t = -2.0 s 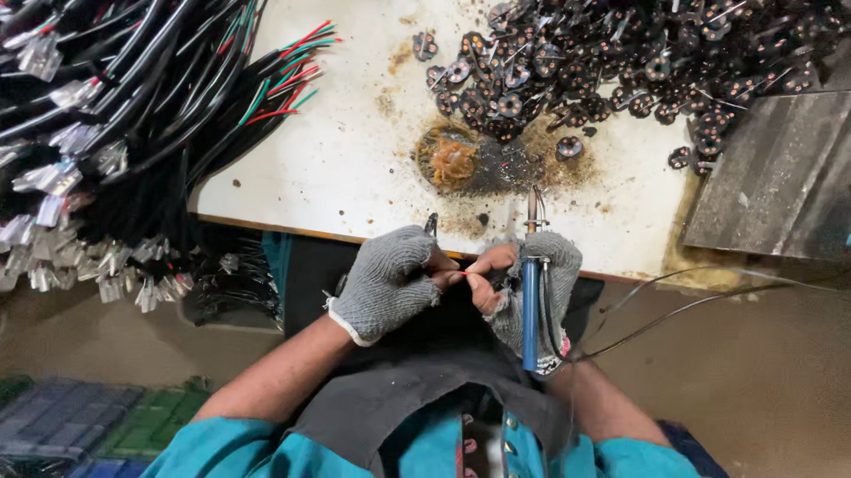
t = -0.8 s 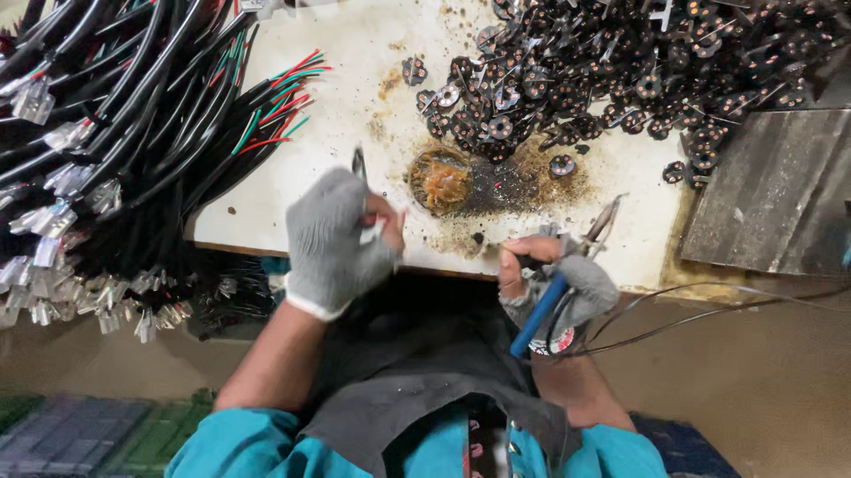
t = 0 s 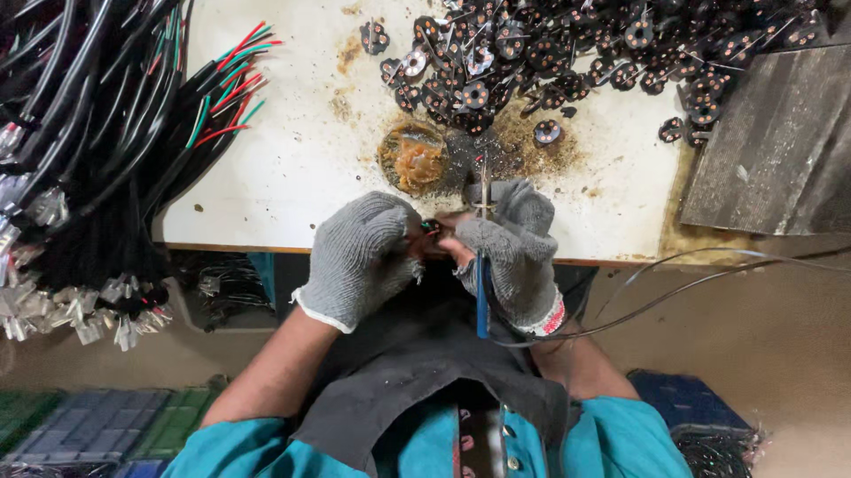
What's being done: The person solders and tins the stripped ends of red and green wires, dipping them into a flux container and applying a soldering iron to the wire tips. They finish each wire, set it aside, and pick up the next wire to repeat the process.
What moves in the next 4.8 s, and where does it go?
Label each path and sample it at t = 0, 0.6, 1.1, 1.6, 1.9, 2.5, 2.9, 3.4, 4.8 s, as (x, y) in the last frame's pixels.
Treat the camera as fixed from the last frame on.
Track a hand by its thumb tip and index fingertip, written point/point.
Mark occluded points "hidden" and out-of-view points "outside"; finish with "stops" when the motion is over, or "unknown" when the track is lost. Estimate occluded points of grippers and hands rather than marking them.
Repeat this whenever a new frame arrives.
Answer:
blue-handled soldering iron: (481, 259) (477, 269) (499, 302) (487, 306) (488, 306) (485, 302) (483, 305) (611, 242) (505, 263)
small black contact disc: (547, 133) (547, 133) (547, 133) (547, 133) (547, 133) (547, 133) (547, 133) (547, 133) (473, 205)
left hand: (415, 258)/(412, 240) (422, 237)/(413, 231) (425, 237)/(414, 224) (427, 235)/(419, 224) (428, 240)/(419, 227) (429, 233)/(420, 224) stops
right hand: (441, 233)/(448, 222) (441, 258)/(443, 228) (467, 284)/(467, 265) (472, 294)/(460, 271) (473, 293)/(461, 272) (465, 284)/(468, 287) (461, 296)/(470, 301) (586, 239)/(584, 195) (481, 225)/(476, 226)

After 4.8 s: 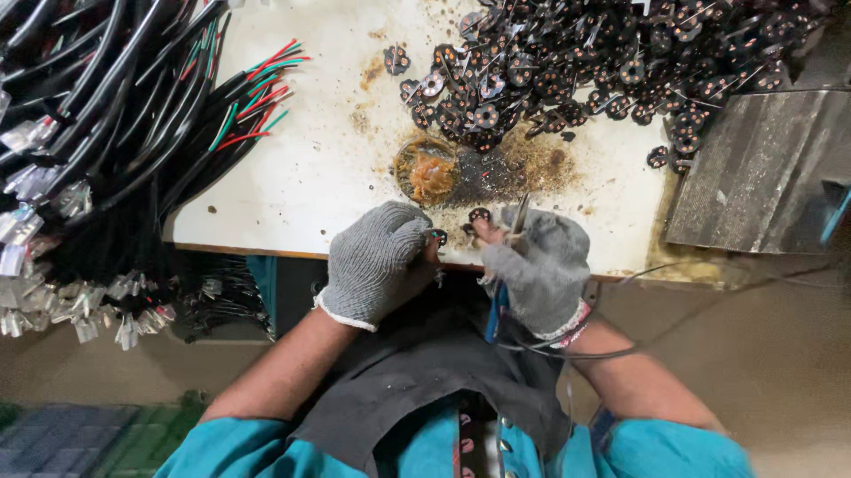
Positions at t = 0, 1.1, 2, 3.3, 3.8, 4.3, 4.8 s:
blue-handled soldering iron: (505, 275) (535, 261) (553, 269) (495, 274) (512, 291) (509, 283) (517, 283)
black cable with red and green wires: (404, 254) hidden outside outside hidden hidden hidden
black cable with red and green wires: hidden hidden hidden (15, 292) (400, 286) (400, 287) (393, 282)
pile of black contact discs: (598, 62) (598, 62) (639, 92) (599, 112) stops
left hand: (434, 244)/(424, 235) outside (599, 61)/outside (2, 243)/outside (422, 296)/(420, 286) (422, 300)/(437, 281) (423, 293)/(434, 272)
right hand: (482, 238)/(478, 239) (509, 227)/(500, 209) (523, 234)/(516, 222) (451, 253)/(475, 254) (455, 284)/(482, 272) (455, 276)/(473, 272) (457, 283)/(509, 263)

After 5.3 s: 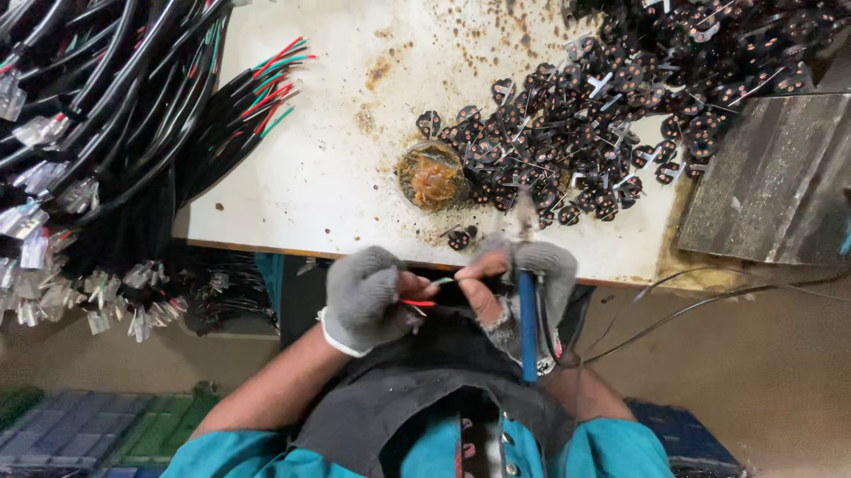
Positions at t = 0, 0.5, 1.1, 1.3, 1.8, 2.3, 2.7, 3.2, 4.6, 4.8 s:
blue-handled soldering iron: (527, 289) (512, 272) (522, 303) (511, 317) (510, 321) (493, 324) (500, 316) (507, 317) (531, 293) (510, 275)
black cable with red and green wires: (392, 292) (352, 197) (393, 260) stops
left hand: (421, 287)/(418, 279) (404, 200)/(382, 190) (431, 264)/(419, 251) (429, 271)/(420, 248) (432, 263)/(421, 248) (434, 255)/(420, 251) (434, 254)/(427, 245) (437, 249)/(423, 243) (437, 250)/(426, 248) (439, 252)/(429, 248)
right hand: (471, 275)/(511, 257) (472, 252)/(488, 254) (478, 308)/(487, 270) (475, 307)/(483, 278) (480, 302)/(478, 288) (466, 298)/(481, 315) (475, 296)/(475, 288) (482, 301)/(480, 282) (485, 286)/(494, 270) (471, 263)/(478, 249)

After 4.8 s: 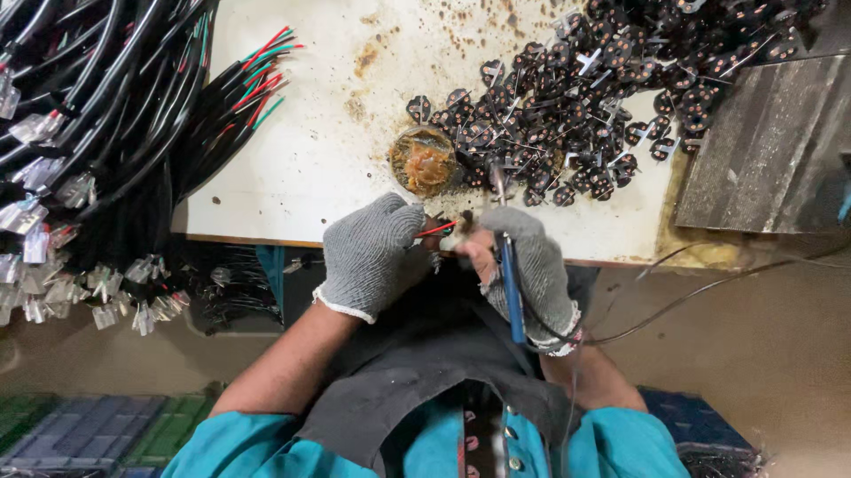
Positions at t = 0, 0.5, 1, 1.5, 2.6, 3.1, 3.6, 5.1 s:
blue-handled soldering iron: (508, 259) (520, 281) (508, 252) (514, 260) (513, 275) (523, 275) (530, 254) (478, 258)
black cable with red and green wires: (391, 243) (393, 244) (395, 250) (396, 262) (399, 275) (390, 262) (344, 178) (396, 250)
small black contact disc: (443, 227) (443, 227) hidden hidden (440, 226) (413, 213) (359, 103) (436, 229)
left hand: (435, 239)/(425, 235) (432, 240)/(422, 234) (436, 252)/(423, 233) (426, 265)/(423, 254) (432, 279)/(429, 274) (421, 254)/(405, 255) (386, 169)/(372, 168) (425, 246)/(422, 238)
right hand: (468, 249)/(475, 235) (473, 257)/(469, 244) (450, 239)/(467, 238) (449, 251)/(463, 245) (443, 268)/(456, 267) (463, 251)/(471, 256) (480, 225)/(491, 227) (443, 247)/(446, 231)

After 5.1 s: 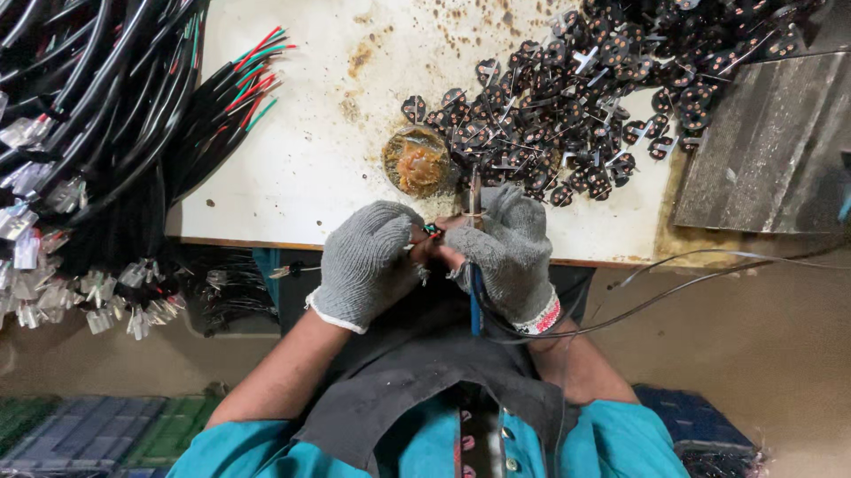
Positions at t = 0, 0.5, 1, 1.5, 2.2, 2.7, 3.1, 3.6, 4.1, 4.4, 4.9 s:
blue-handled soldering iron: (475, 259) (473, 260) (503, 303) (507, 301) (495, 303) (500, 306) (492, 307) (490, 309) (537, 273) (532, 234) (541, 224)
right hand: (440, 247)/(443, 231) (435, 244)/(439, 226) (469, 285)/(473, 267) (475, 286)/(473, 262) (475, 289)/(469, 272) (478, 292)/(470, 272) (464, 288)/(455, 282) (470, 296)/(460, 288) (489, 259)/(504, 246) (496, 197)/(515, 196) (504, 194)/(531, 184)

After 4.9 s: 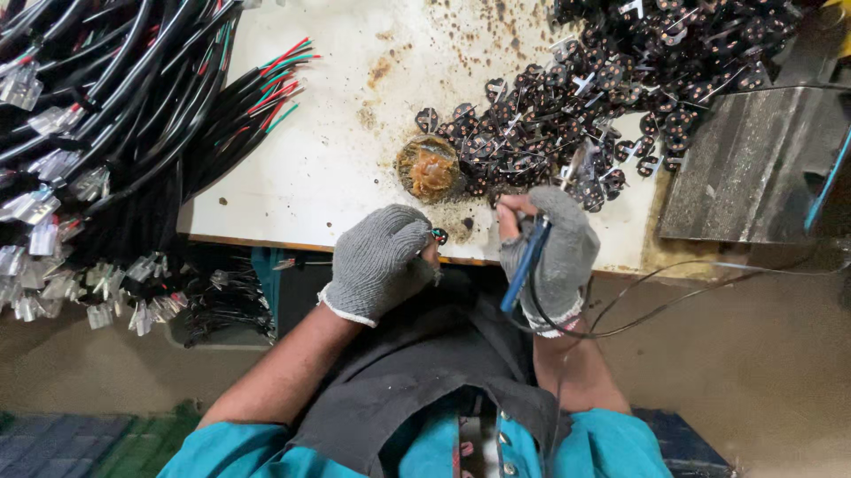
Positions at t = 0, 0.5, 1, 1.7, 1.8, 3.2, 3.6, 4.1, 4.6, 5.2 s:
blue-handled soldering iron: (540, 234) (502, 239) (471, 267) (516, 274) (506, 284) (490, 255) (518, 284) (503, 302) (499, 308) (531, 293)
black cable with red and green wires: (399, 252) (398, 250) (398, 251) (399, 250) (401, 249) (292, 11) stops
black cable with red and green wires: hidden hidden hidden hidden hidden (170, 191) (287, 243) (407, 296) (399, 279) (395, 290)
small black contact disc: (500, 198) (474, 207) (463, 220) (482, 219) (482, 221) (461, 219) stops
left hand: (435, 240)/(426, 239) (432, 240)/(424, 238) (433, 240)/(424, 240) (434, 240)/(425, 241) (431, 244)/(424, 243) (217, 199)/(170, 185) (273, 274)/(263, 258) (433, 308)/(421, 286) (418, 291)/(416, 272) (419, 277)/(410, 293)
right hand: (505, 205)/(532, 196) (483, 216)/(489, 199) (450, 261)/(433, 249) (483, 243)/(490, 247) (469, 253)/(465, 241) (465, 236)/(464, 222) (466, 252)/(481, 232) (442, 289)/(441, 285) (454, 279)/(470, 293) (463, 298)/(478, 277)

